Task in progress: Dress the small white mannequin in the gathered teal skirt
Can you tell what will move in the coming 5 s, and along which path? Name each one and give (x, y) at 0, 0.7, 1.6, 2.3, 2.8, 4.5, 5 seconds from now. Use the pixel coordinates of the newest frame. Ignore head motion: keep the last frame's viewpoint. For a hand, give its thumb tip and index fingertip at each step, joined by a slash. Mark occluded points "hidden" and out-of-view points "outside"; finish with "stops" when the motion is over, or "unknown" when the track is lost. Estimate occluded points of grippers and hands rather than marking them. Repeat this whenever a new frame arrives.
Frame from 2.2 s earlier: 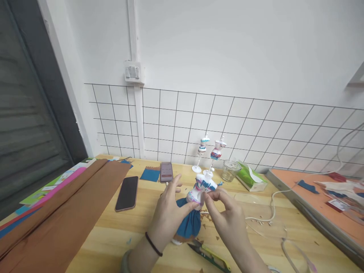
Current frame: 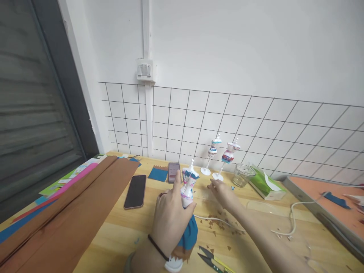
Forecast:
small white mannequin with teal skirt: (187, 212) (192, 213) (191, 210) (192, 220) hidden (181, 210) (187, 215)
left hand: (189, 201)/(177, 170) (194, 204)/(184, 175) (190, 203)/(184, 176) (199, 208)/(181, 177) unknown
right hand: (207, 183)/(208, 182) (200, 193)/(197, 194) (195, 192)/(194, 193) (202, 187)/(201, 193) (204, 188)/(200, 188) unknown

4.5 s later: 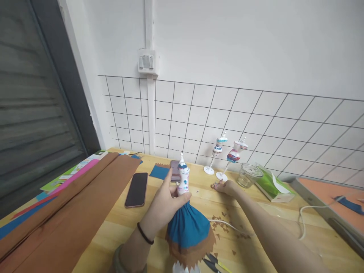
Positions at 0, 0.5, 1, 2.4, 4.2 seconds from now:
small white mannequin with teal skirt: (186, 212) (192, 219) (197, 225) (207, 225) (196, 226)
left hand: (190, 192)/(170, 169) (197, 199)/(179, 173) (200, 209)/(194, 180) (211, 218)/(197, 181) (202, 213)/(202, 193)

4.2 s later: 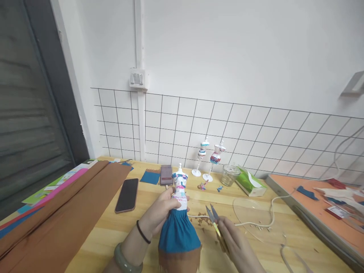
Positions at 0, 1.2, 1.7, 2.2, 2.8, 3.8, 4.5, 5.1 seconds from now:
small white mannequin with teal skirt: (179, 218) (187, 221) (189, 222) (185, 217) (188, 214) (190, 216) (190, 217) (191, 219)
yellow-handled thread snips: hidden (206, 210) (207, 207) (214, 206) (205, 207) (206, 207) (204, 207) (206, 203)
left hand: (183, 205)/(185, 190) (193, 211)/(198, 203) (201, 212)/(202, 204) (196, 205)/(192, 203) (201, 213)/(177, 188) (201, 214)/(176, 186) (198, 213)/(178, 185) (200, 211)/(175, 185)

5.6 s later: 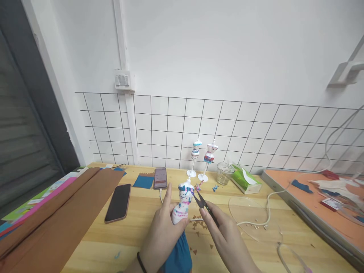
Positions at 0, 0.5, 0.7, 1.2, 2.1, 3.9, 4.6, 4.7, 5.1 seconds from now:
small white mannequin with teal skirt: (180, 224) (180, 225) (182, 226) (182, 226) (188, 230) (173, 218) (181, 223) (181, 223) (184, 225)
yellow-handled thread snips: (204, 206) (207, 209) (208, 209) (206, 208) (204, 208) (196, 248) (208, 261) stops
left hand: (187, 217)/(168, 184) (188, 221)/(189, 202) (192, 223)/(191, 202) (191, 220)/(183, 194) (191, 225)/(182, 195) (178, 210)/(161, 181) (184, 220)/(174, 185) (185, 221)/(175, 185) (191, 222)/(173, 185)
right hand: (202, 210)/(196, 204) (204, 213)/(200, 208) (204, 213)/(199, 208) (203, 214)/(201, 205) (203, 212)/(199, 208) (198, 229)/(194, 226) (193, 199)/(188, 197) (193, 199)/(188, 200) (197, 189)/(197, 198)

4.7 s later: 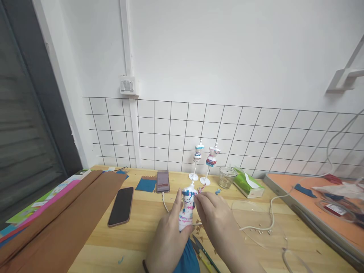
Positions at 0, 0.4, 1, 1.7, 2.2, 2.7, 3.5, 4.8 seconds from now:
small white mannequin with teal skirt: (185, 227) (189, 229) (192, 231) (188, 228) (188, 229) (189, 230) (185, 228) (177, 221)
left hand: (189, 225)/(179, 189) (196, 226)/(177, 189) (196, 222)/(179, 189) (192, 219)/(174, 185) (195, 219)/(175, 185) (197, 219)/(173, 185) (188, 217)/(167, 184) (181, 211)/(165, 183)
right hand: (197, 202)/(193, 204) (202, 193)/(201, 201) (206, 195)/(205, 196) (209, 197)/(206, 197) (202, 198)/(201, 202) (200, 208)/(193, 201) (203, 198)/(197, 196) (209, 193)/(208, 191)

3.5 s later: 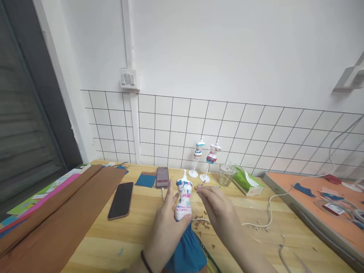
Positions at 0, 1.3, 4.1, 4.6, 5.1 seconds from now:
small white mannequin with teal skirt: (184, 223) (176, 216) (169, 241) (166, 248) (198, 235)
left hand: (187, 213)/(167, 180) (181, 207)/(165, 178) (197, 263)/(197, 263) (202, 272)/outside (205, 240)/(220, 245)
right hand: (203, 194)/(197, 192) (208, 189)/(207, 187) (220, 222)/(222, 246) (218, 265)/outside (238, 228)/(245, 241)

